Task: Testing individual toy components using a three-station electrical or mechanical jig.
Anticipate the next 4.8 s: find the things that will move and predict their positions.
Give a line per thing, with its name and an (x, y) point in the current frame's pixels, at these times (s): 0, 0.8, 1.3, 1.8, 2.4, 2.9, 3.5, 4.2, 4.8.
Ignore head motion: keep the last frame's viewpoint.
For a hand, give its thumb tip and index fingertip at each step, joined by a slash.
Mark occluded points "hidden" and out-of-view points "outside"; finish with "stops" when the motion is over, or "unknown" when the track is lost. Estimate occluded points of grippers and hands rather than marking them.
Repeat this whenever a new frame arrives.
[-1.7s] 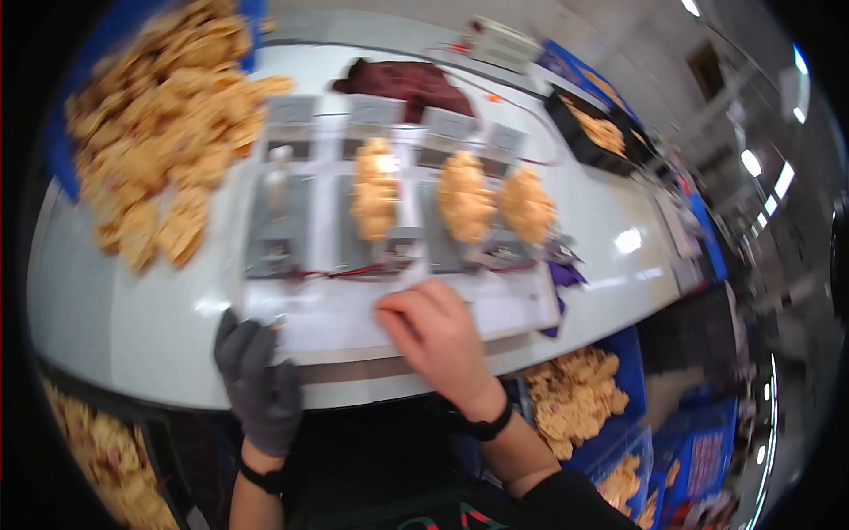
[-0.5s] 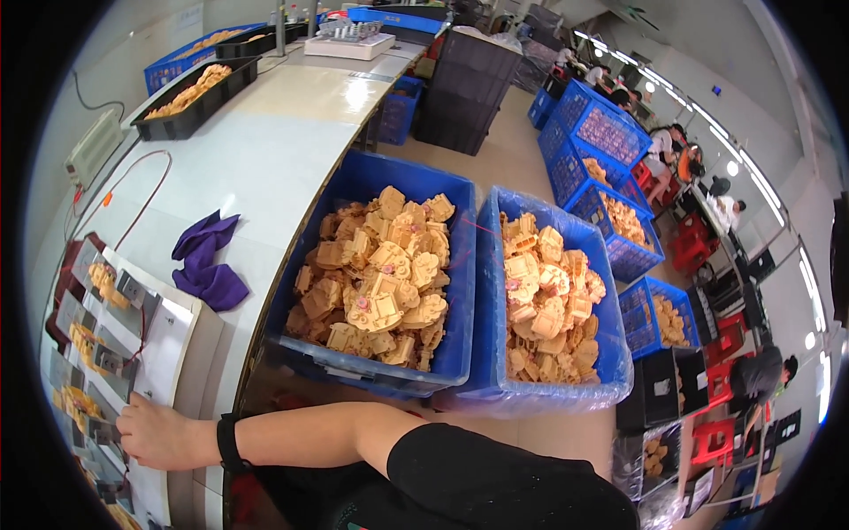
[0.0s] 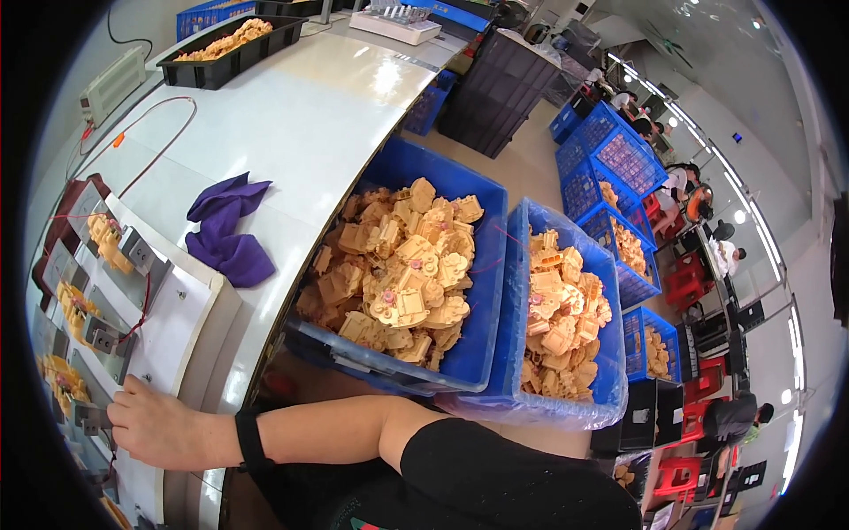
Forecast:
left hand: (155, 524)/(142, 517) (160, 526)/(146, 520) (160, 526)/(147, 520) (157, 525)/(143, 518) (163, 527)/(149, 523) outside/(153, 529) (180, 520)/(158, 517) outside outside/(160, 528)
right hand: (138, 444)/(137, 441) (144, 451)/(143, 444) (142, 450)/(141, 441) (138, 447)/(141, 442) (141, 449)/(145, 445) (142, 452)/(143, 447) (156, 443)/(146, 439) (149, 459)/(139, 451) (151, 454)/(145, 450)

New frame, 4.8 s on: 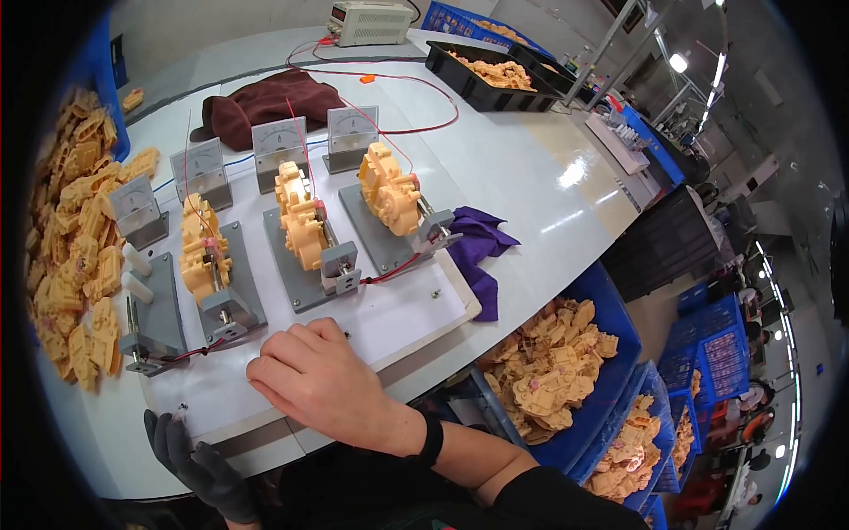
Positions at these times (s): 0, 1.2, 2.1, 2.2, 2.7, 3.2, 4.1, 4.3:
left hand: (194, 444)/(169, 417) (187, 424)/(165, 403) stops
right hand: (262, 380)/(263, 376) (247, 375)/(259, 368) (234, 356)/(248, 358) (234, 355)/(245, 355) (235, 357)/(246, 357) (238, 361)/(249, 360) (245, 356)/(255, 356) (243, 352)/(253, 355)

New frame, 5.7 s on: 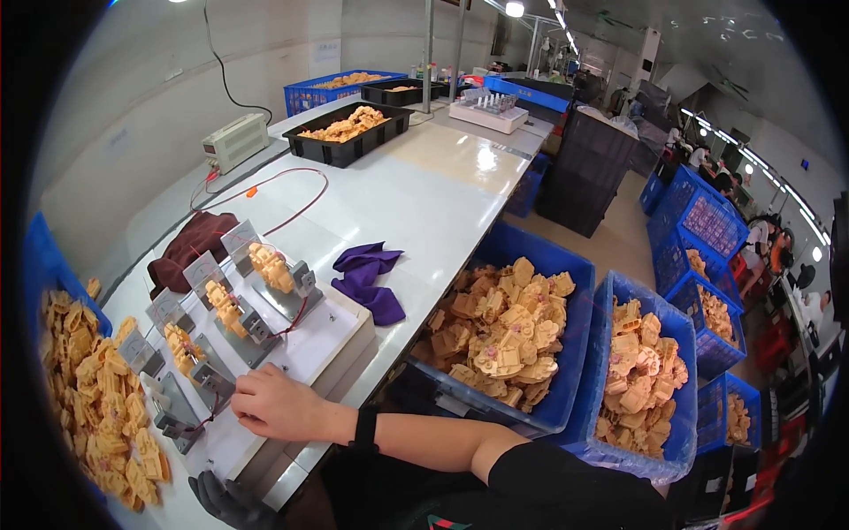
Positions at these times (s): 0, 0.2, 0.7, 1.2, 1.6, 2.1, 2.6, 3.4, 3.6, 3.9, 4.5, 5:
tan plastic toy gearbox: (183, 348) (183, 348) (183, 348) (183, 348) (183, 348) (183, 348) (183, 348) (183, 348) (183, 348) (183, 348) (184, 349) (424, 296)
left hand: (224, 484)/(206, 474) (222, 484)/(203, 472) (226, 495)/(205, 482) (246, 491)/(224, 480) (251, 489)/(227, 480) (242, 501)/(218, 486) (237, 495)/(216, 482) (133, 434)/(117, 419) (126, 356)/(118, 340) (172, 361)/(164, 326) (175, 356)/(171, 333) (291, 432)/(253, 373)
right hand: (245, 419)/(248, 412) (245, 418)/(248, 411) (245, 423)/(250, 418) (263, 422)/(258, 415) (266, 420)/(259, 413) (255, 421)/(252, 413) (251, 420)/(251, 413) (254, 414)/(253, 410) (254, 418)/(252, 414) (251, 410)/(247, 400) (230, 413)/(214, 381) (447, 316)/(444, 284)

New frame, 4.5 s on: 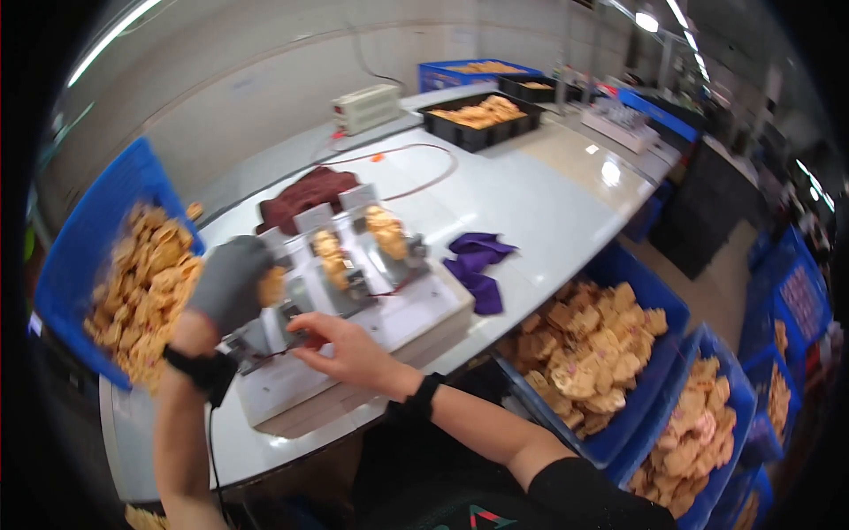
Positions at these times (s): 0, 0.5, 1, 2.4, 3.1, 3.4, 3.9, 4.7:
tan plastic toy gearbox: (272, 285) (523, 292) hidden hidden hidden hidden hidden hidden
left hand: (260, 289)/(262, 268) (353, 386)/(337, 323) (275, 432)/(261, 409) (270, 439)/(261, 423) (265, 439)/(254, 421) (265, 437)/(254, 420) (274, 434)/(267, 417) (280, 428)/(268, 413)
right hand: (299, 353)/(293, 320) (539, 317)/(545, 286) (729, 354)/(734, 348) (385, 329)/(383, 323) stops

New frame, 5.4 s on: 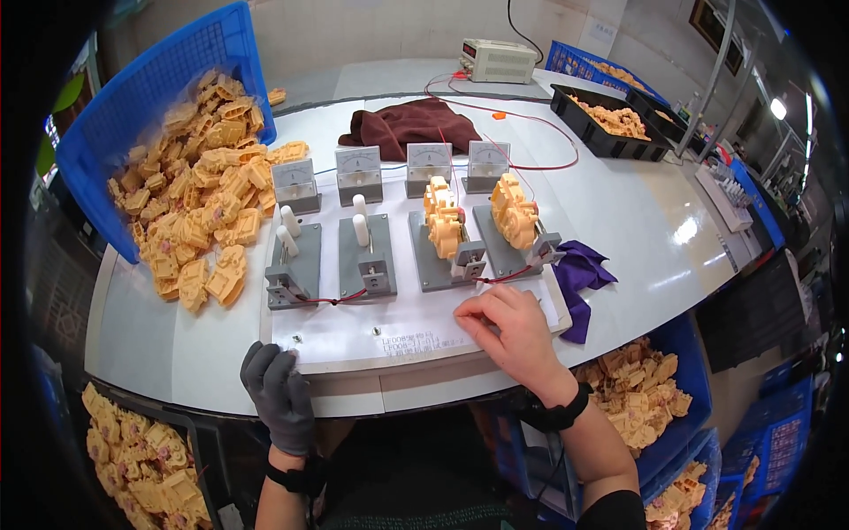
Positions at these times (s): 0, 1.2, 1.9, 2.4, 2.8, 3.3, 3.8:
left hand: (294, 374)/(289, 356) (288, 245)/(286, 228) (229, 344)/(220, 325) (276, 326)/(260, 291) (273, 364)/(272, 341) stops
right hand: (464, 321)/(468, 315) (493, 264)/(495, 228) (500, 278)/(511, 236) (555, 300)/(558, 288) (543, 300)/(544, 297) stops

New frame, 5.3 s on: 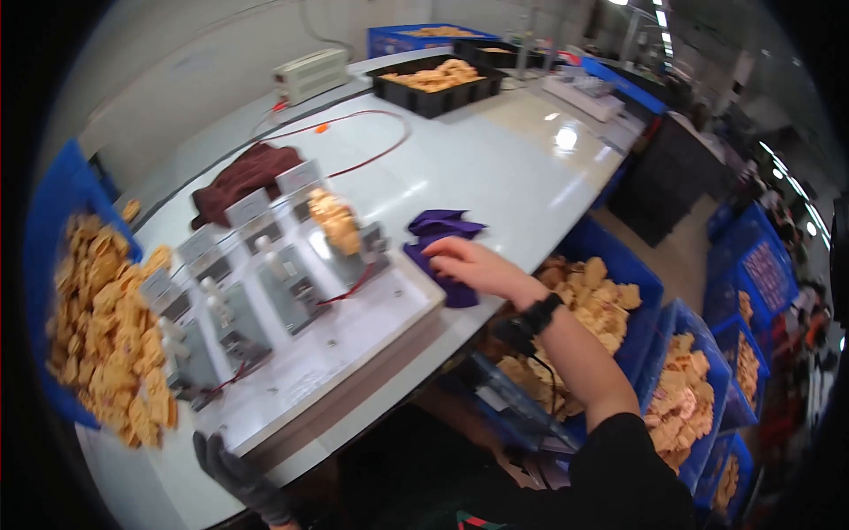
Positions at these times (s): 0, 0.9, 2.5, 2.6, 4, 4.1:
purple cloth: (444, 252) (449, 218) stops
right hand: (431, 264)/(423, 253) (378, 302)/(380, 294) (389, 294)/(390, 285) (380, 296)/(381, 288) (377, 293)/(375, 290) (386, 292)/(385, 289)

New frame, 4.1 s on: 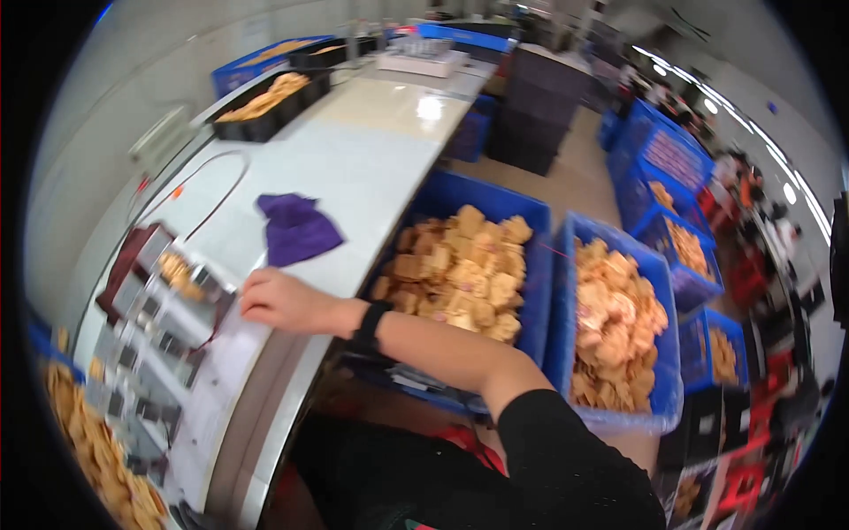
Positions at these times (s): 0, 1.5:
left hand: (194, 514)/(180, 504) (212, 527)/(196, 514)
right hand: (247, 319)/(247, 317) (268, 309)/(265, 307)

